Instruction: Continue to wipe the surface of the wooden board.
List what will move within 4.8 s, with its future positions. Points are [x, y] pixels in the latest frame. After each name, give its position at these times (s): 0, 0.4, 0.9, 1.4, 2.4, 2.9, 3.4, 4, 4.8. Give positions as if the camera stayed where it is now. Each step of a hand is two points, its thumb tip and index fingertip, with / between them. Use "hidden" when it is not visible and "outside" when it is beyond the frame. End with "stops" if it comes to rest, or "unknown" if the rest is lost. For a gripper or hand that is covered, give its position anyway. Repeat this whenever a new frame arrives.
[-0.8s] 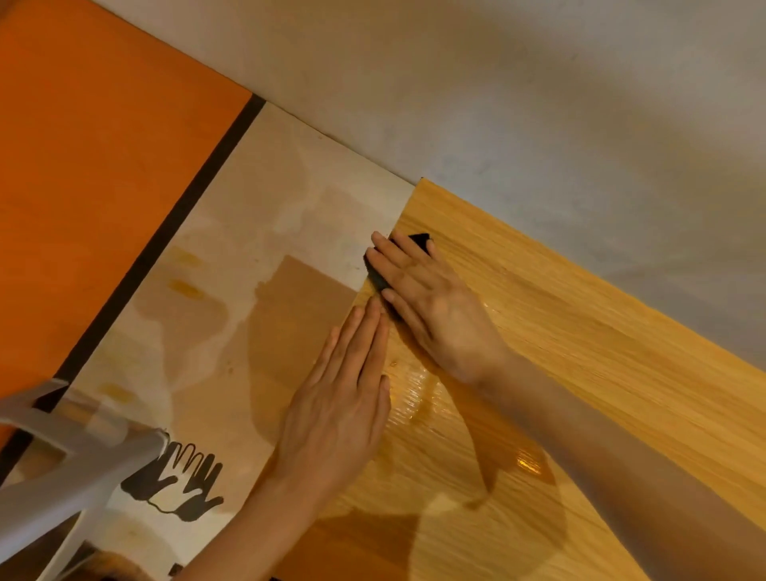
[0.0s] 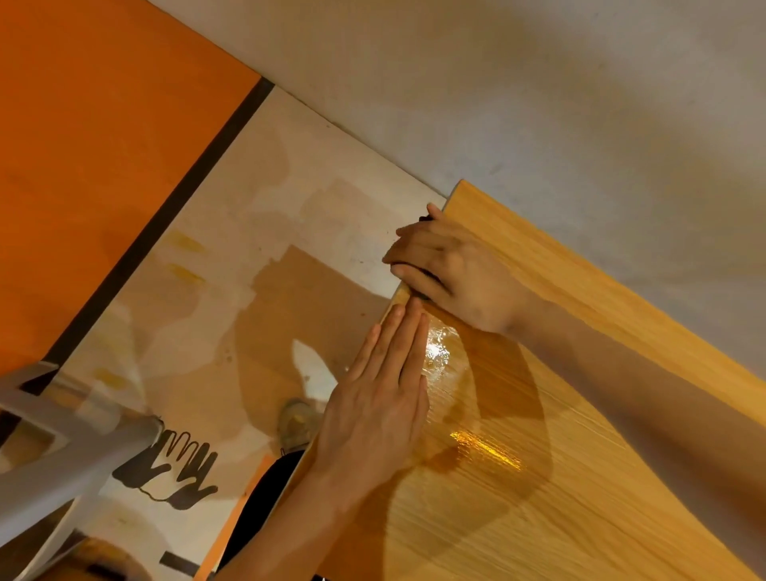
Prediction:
black cleaning cloth: [421, 254] [438, 265] [468, 270] [538, 276] [494, 314] [420, 353] [372, 352] [399, 290] [344, 416]
left hand: [423, 371]/[415, 311] [422, 369]/[415, 311] [420, 366]/[414, 307] [417, 365]/[415, 309] [345, 454]/[309, 407] [344, 454]/[308, 407] [345, 454]/[305, 408] [328, 470]/[288, 422] [296, 556]/[256, 507]
right hand: [400, 269]/[395, 270] [430, 286]/[421, 241] [463, 289]/[453, 244] [528, 281]/[521, 241] [476, 324]/[471, 282] [407, 372]/[392, 332] [346, 365]/[342, 349] [376, 287]/[395, 292] [330, 439]/[316, 394]

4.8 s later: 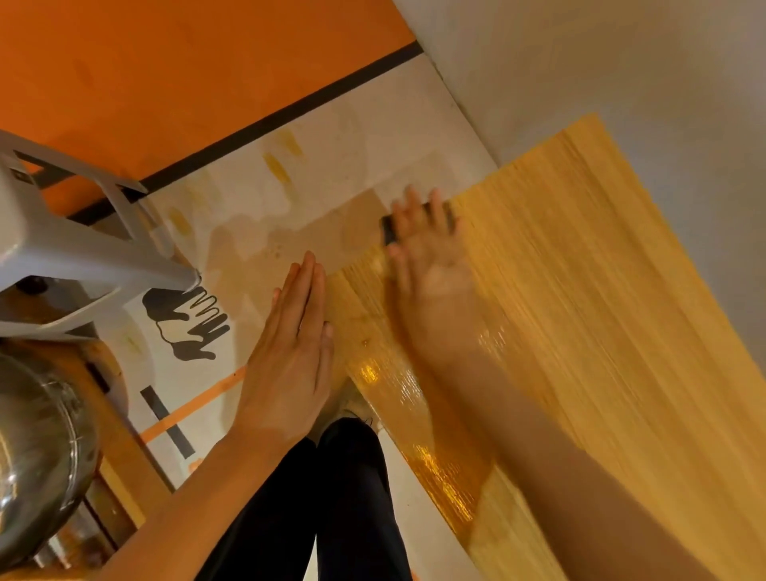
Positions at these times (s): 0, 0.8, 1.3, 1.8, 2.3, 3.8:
black cleaning cloth: [416, 230] [473, 259] [406, 216] [359, 326] [337, 310] [453, 436]
left hand: [327, 317]/[315, 263] [328, 314]/[287, 261] [318, 320]/[293, 269] [293, 326]/[293, 269] [287, 309]/[289, 270] [456, 402]/[477, 373]
right hand: [397, 242]/[402, 202] [468, 259]/[489, 221] [407, 200]/[400, 224] [353, 344]/[351, 294] [328, 337]/[322, 290] [478, 448]/[473, 473]

